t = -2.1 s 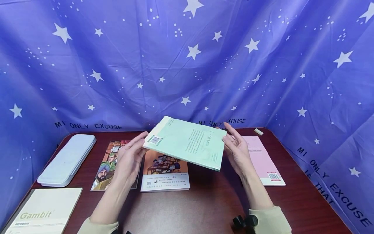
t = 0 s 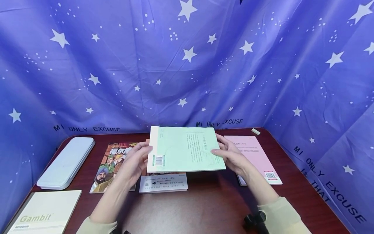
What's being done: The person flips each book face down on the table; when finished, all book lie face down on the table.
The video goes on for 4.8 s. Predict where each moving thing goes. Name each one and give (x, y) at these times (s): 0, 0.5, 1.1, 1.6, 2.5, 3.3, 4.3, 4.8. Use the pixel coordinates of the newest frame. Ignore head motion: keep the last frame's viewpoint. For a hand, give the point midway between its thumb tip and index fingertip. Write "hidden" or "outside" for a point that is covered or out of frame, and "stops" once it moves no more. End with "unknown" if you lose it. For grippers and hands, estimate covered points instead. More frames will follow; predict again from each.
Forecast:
light green book: (185, 149) (188, 151) (190, 154) (193, 155) (205, 157) (210, 160) stops
left hand: (154, 146) (157, 147) (160, 149) (165, 154) (186, 176) (198, 185) (194, 181) (197, 186)
right hand: (214, 142) (215, 141) (215, 139) (218, 138) (221, 135) (216, 138) (218, 135) (219, 136)

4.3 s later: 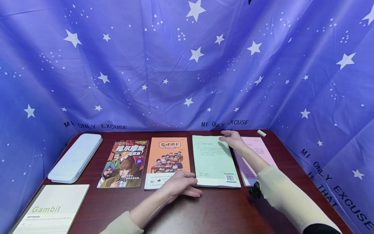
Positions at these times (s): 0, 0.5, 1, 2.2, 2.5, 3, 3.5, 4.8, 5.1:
orange illustrated book: (168, 162) (168, 162) (168, 162) (168, 162) (168, 162) (168, 163) (167, 167) (167, 171) (167, 173)
left hand: (199, 180) (201, 185) (196, 181) (154, 169) (148, 174) (143, 176) (142, 182) (143, 188) (142, 189)
right hand: (223, 135) (224, 136) (224, 135) (187, 135) (181, 139) (181, 149) (181, 153) (180, 155) (178, 153)

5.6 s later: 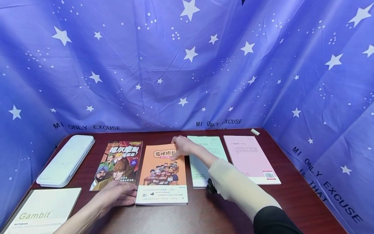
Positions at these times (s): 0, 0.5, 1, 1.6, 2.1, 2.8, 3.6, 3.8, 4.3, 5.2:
orange illustrated book: (162, 173) (162, 174) (162, 167) (169, 158) (175, 152) (178, 148) (182, 144) (182, 143) (183, 141) (183, 134)
left hand: (137, 190) (138, 190) (133, 167) (136, 147) (144, 142) (145, 141) (148, 140) stops
right hand: (173, 153) (176, 154) (183, 145) (197, 142) (207, 143) (209, 143) (213, 142) (213, 141) (215, 139) (219, 134)

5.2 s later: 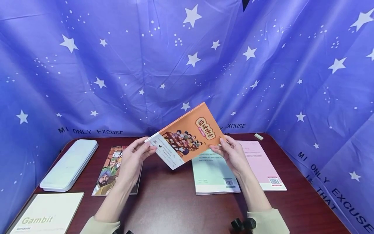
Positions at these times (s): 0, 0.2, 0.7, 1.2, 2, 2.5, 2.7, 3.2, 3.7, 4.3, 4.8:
orange illustrated book: (185, 138) (187, 137) (187, 141) (187, 143) (186, 143) (187, 142) (186, 144) (184, 145) (183, 149) (179, 153) (174, 155)
left hand: (151, 141) (152, 141) (153, 140) (154, 141) (149, 139) (151, 140) (152, 140) (154, 143) (155, 145) (154, 150) (147, 151)
right hand: (222, 138) (224, 137) (224, 136) (222, 135) (226, 132) (225, 134) (224, 134) (222, 134) (214, 142) (205, 143) (200, 141)

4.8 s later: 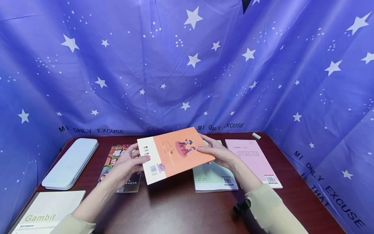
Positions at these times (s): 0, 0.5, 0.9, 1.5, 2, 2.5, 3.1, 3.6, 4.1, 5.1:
orange illustrated book: (175, 154) (170, 158) (164, 159) (164, 161) (166, 164) stops
left hand: (148, 151) (143, 154) (145, 166) (147, 178) (150, 182) (150, 181) (150, 181) (150, 177) (149, 177) (106, 170)
right hand: (199, 141) (194, 145) (188, 141) (183, 139) (180, 143) (179, 145) (179, 146) (181, 150) (178, 146) (138, 148)

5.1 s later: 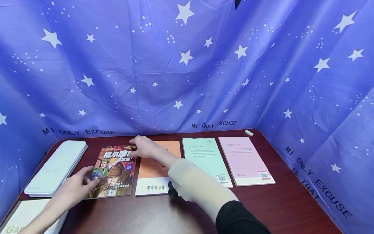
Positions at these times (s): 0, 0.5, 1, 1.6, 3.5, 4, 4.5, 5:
Sherlock Holmes cartoon book: (112, 171) (112, 171) (112, 172) (113, 174) (113, 174) (114, 170) (131, 165) (150, 159)
left hand: (96, 174) (89, 183) (93, 189) (93, 190) unknown
right hand: (129, 149) (128, 154) (129, 157) (129, 159) (128, 156) (136, 147) (156, 143) (178, 141)

